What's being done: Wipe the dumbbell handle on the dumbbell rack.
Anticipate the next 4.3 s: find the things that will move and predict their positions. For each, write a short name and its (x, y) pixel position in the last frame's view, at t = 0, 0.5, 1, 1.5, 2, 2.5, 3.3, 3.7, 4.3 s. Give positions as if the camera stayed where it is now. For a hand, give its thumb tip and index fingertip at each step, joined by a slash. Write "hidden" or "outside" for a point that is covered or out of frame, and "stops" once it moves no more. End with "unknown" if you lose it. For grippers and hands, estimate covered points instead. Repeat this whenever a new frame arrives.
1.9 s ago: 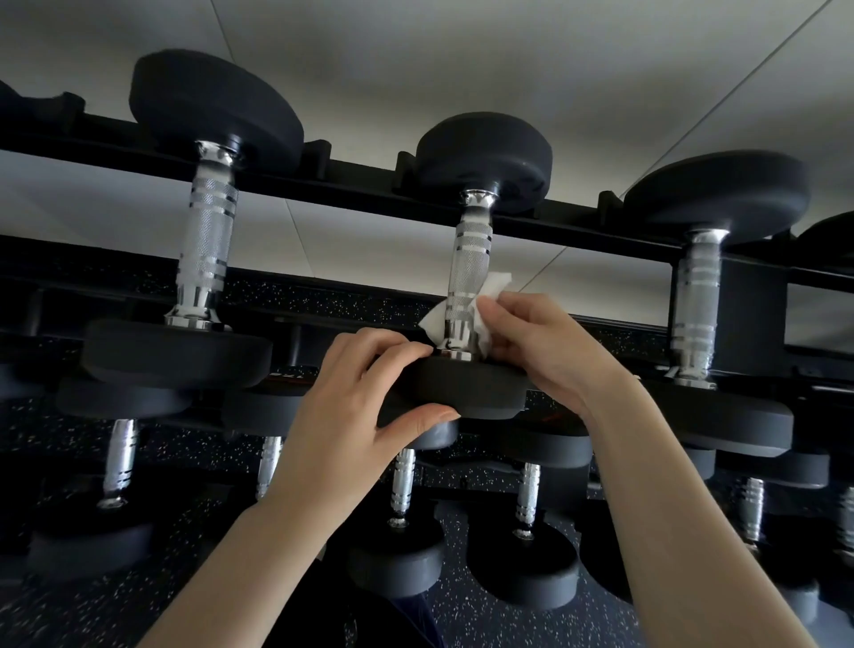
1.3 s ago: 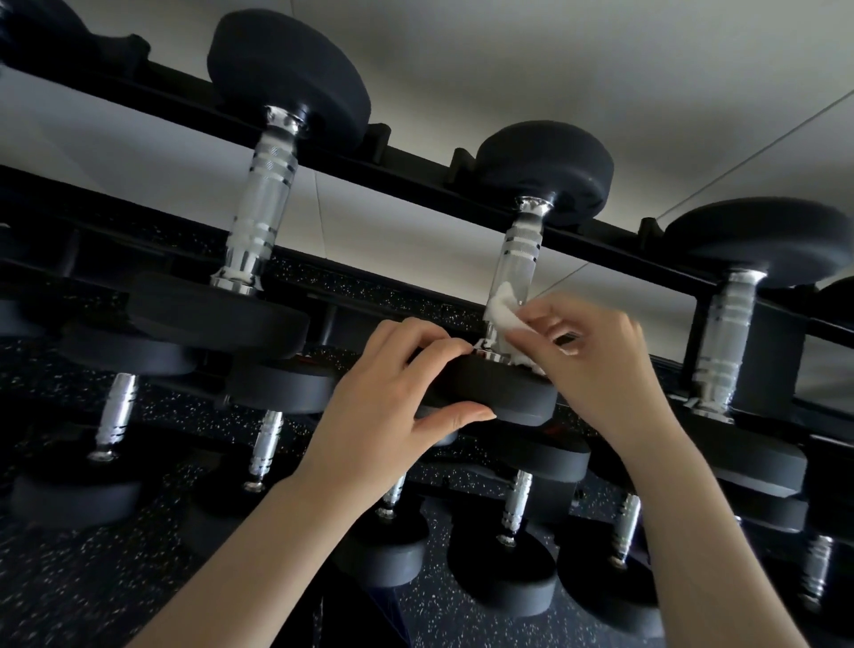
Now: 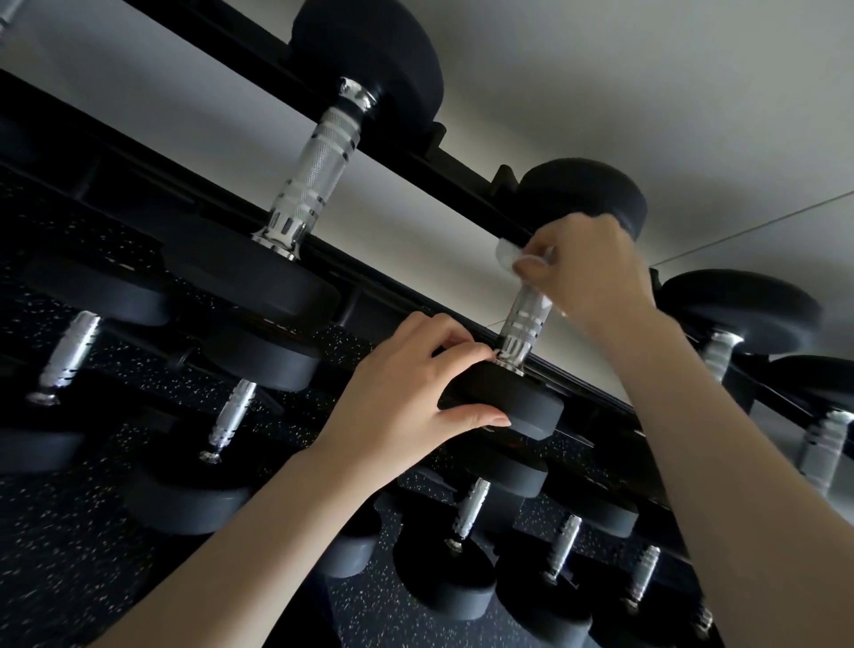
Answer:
white wipe: (518, 257) (529, 284) (529, 321) (762, 402) (753, 373) (714, 347) (696, 452) (701, 444) (717, 414)
left hand: (509, 410)/(487, 356) (510, 411)/(486, 355) (514, 416)/(486, 357) (667, 494)/(630, 433) (719, 522)/(676, 448) (717, 517)/(675, 446) stops
right hand: (521, 249)/(524, 250) (526, 284)/(529, 288) (534, 321)/(543, 322) (775, 403)/(776, 405) (760, 383)/(763, 381) (726, 356)/(725, 348) (698, 457)/(702, 457) (697, 452)/(703, 453) (722, 390)/(726, 399)

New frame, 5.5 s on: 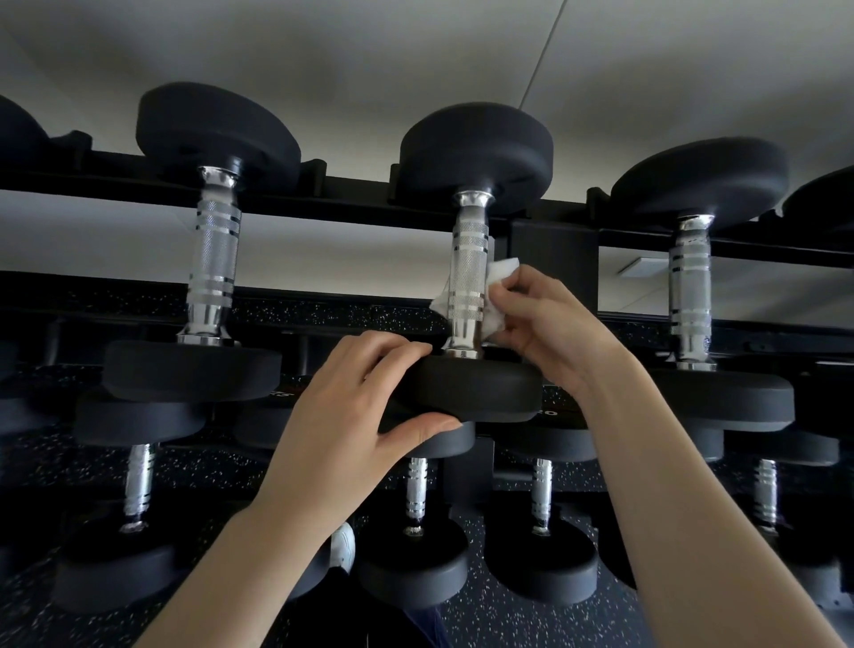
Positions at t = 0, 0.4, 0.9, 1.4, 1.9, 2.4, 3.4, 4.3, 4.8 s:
white wipe: (491, 297) (491, 323) (454, 341) (425, 336) (438, 319) (433, 299) (441, 225) (574, 305) (772, 275)
left hand: (452, 410)/(427, 348) (452, 409)/(426, 347) (454, 408)/(424, 349) (453, 407)/(419, 356) (453, 410)/(417, 352) (451, 409)/(416, 352) (450, 411)/(414, 350) (544, 400)/(504, 328) (795, 441)/(729, 371)
right hand: (484, 293)/(489, 291) (482, 335)/(497, 340) (468, 348)/(455, 342) (423, 332)/(425, 335) (428, 324)/(428, 314) (426, 291)/(439, 282) (430, 216)/(439, 216) (574, 300)/(575, 314) (786, 276)/(777, 273)

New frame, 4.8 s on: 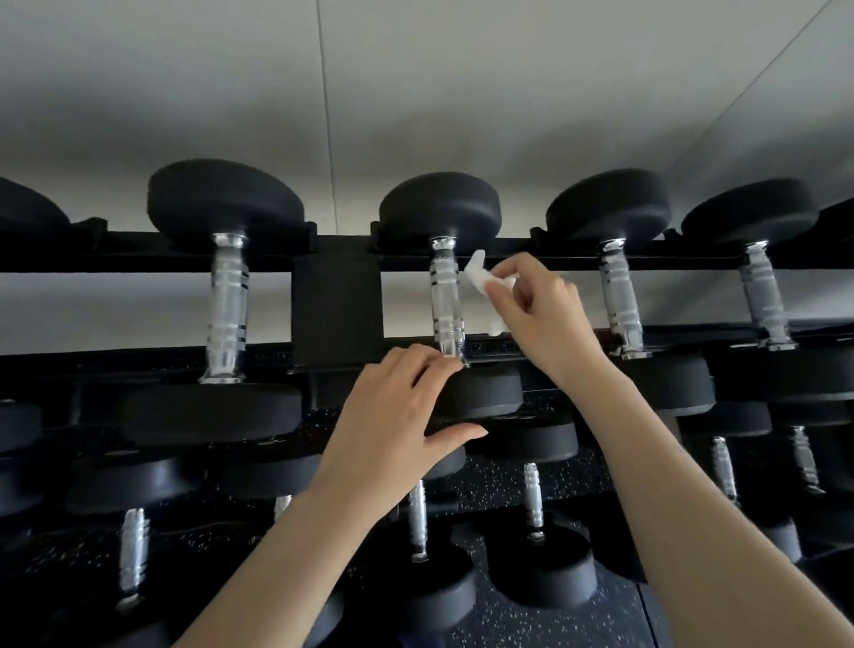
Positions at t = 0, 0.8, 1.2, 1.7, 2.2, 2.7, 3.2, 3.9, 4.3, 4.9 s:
white wipe: (484, 281) (447, 246) (437, 242) (440, 351) (461, 350) (463, 347) (469, 312) (459, 283) (465, 304) (465, 337)
left hand: (486, 420)/(454, 367) (475, 408)/(454, 363) (474, 409)/(453, 365) (474, 411)/(448, 367) (473, 409)/(446, 365) (475, 408)/(447, 365) (476, 410)/(448, 366) (475, 412)/(446, 367) (475, 409)/(445, 366) (476, 404)/(445, 365)
right hand: (491, 280)/(491, 279) (455, 251)/(453, 246) (447, 248)/(443, 241) (445, 352)/(444, 349) (463, 358)/(471, 364) (465, 351)/(466, 352) (461, 299)/(465, 304) (460, 265)/(453, 274) (459, 290)/(459, 298) (463, 351)/(480, 352)

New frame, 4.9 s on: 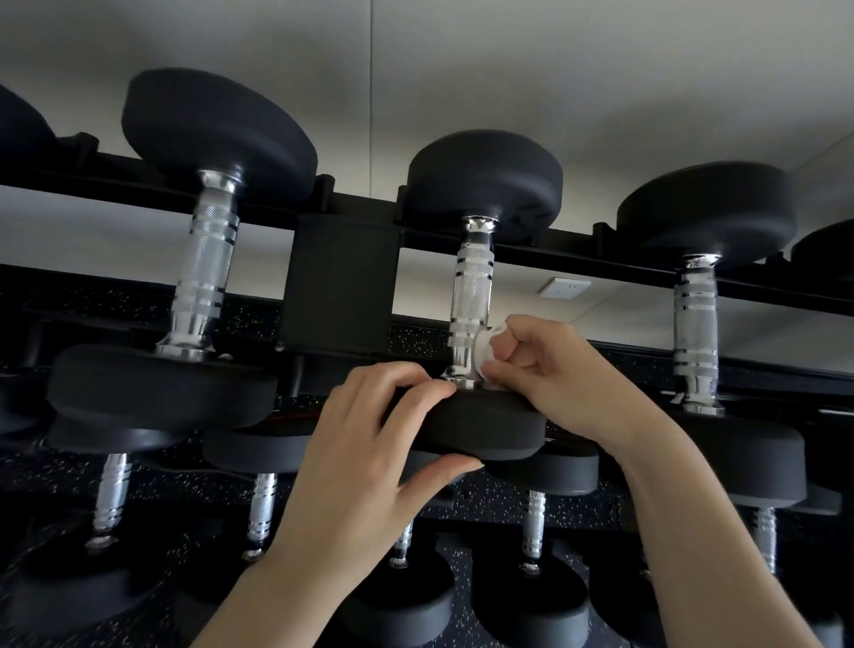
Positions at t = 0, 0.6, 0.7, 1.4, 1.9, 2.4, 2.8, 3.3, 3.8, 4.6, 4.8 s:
white wipe: (486, 347) (433, 362) (430, 361) (431, 334) (448, 233) (472, 236) (542, 288) (806, 310) (715, 263) (689, 292) (695, 370)
left hand: (478, 447)/(450, 383) (466, 450)/(439, 383) (462, 449)/(435, 383) (468, 451)/(429, 382) (464, 448)/(424, 383) (462, 449)/(427, 382) (492, 464)/(454, 382) (742, 482)/(680, 406) (779, 466)/(710, 409) (786, 466)/(713, 407) (785, 472)/(711, 405)
right hand: (480, 365)/(500, 370) (437, 369)/(429, 370) (426, 365)/(425, 371) (430, 327)/(432, 328) (452, 226)/(453, 225) (481, 234)/(481, 234) (549, 292)/(562, 296) (820, 319)/(823, 320) (729, 267)/(726, 266) (703, 295)/(697, 288) (702, 374)/(699, 369)

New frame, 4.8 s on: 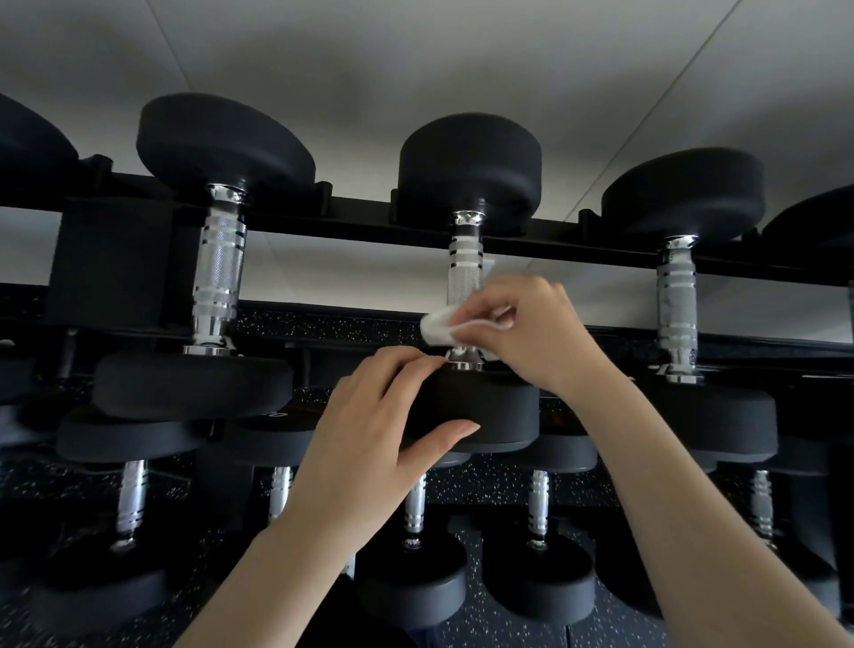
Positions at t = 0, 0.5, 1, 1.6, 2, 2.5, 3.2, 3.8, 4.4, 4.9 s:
white wipe: (444, 326) (462, 350) (485, 320) (485, 241) (470, 263) (473, 331) (442, 342) (439, 340) (431, 246) (446, 249)
left hand: (471, 415)/(443, 359) (475, 424)/(435, 370) (487, 430)/(441, 372) (487, 425)/(443, 371) (487, 421)/(445, 369) (487, 421)/(442, 369) (484, 433)/(445, 366) (476, 426)/(434, 367) stops
right hand: (450, 329)/(449, 325) (469, 360)/(468, 354) (477, 321)/(486, 314) (478, 227)/(484, 238) (477, 245)/(488, 261) (478, 321)/(496, 321) (442, 352)/(444, 354) (417, 346)/(425, 348) (430, 237)/(430, 236) (440, 253)/(440, 254)

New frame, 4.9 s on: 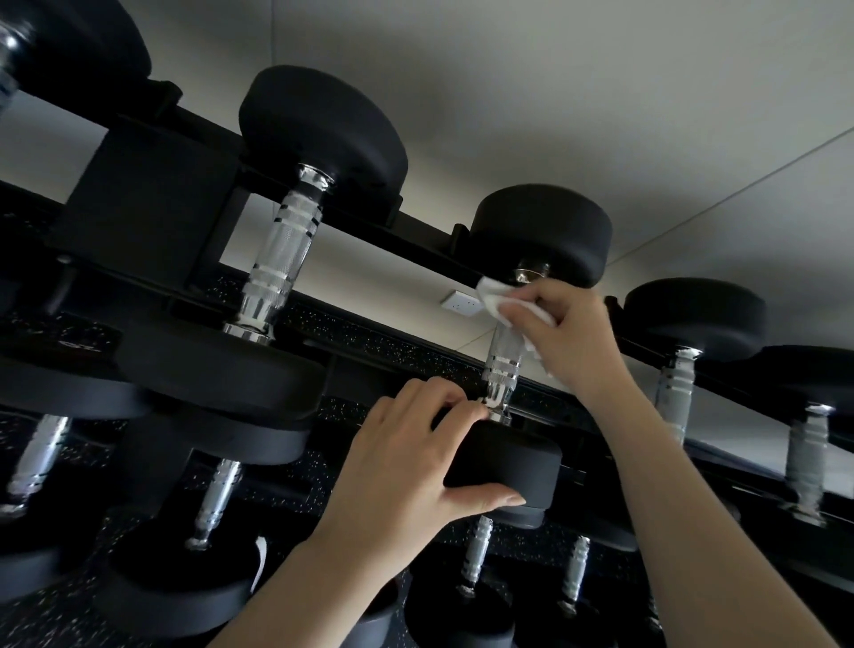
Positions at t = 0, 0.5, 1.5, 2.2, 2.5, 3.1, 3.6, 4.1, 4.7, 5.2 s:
white wipe: (507, 302) (597, 372) (692, 352) (673, 461) (684, 462) (708, 381) (675, 369) (678, 412) (695, 459) (645, 447)
left hand: (520, 486)/(479, 415) (595, 491)/(549, 422) (740, 546)/(685, 478) (737, 550)/(699, 486) (736, 550)/(700, 482) (743, 546)/(688, 477) (743, 547)/(691, 478) (745, 548)/(696, 482) (745, 551)/(696, 481) (730, 553)/(677, 477)
right hand: (500, 303)/(499, 304) (600, 370)/(602, 371) (698, 359)/(699, 359) (677, 468)/(680, 463) (683, 472)/(689, 472) (703, 373)/(714, 379) (690, 360)/(686, 362) (682, 399)/(694, 411) (689, 472)/(700, 475) (652, 451)/(640, 442)

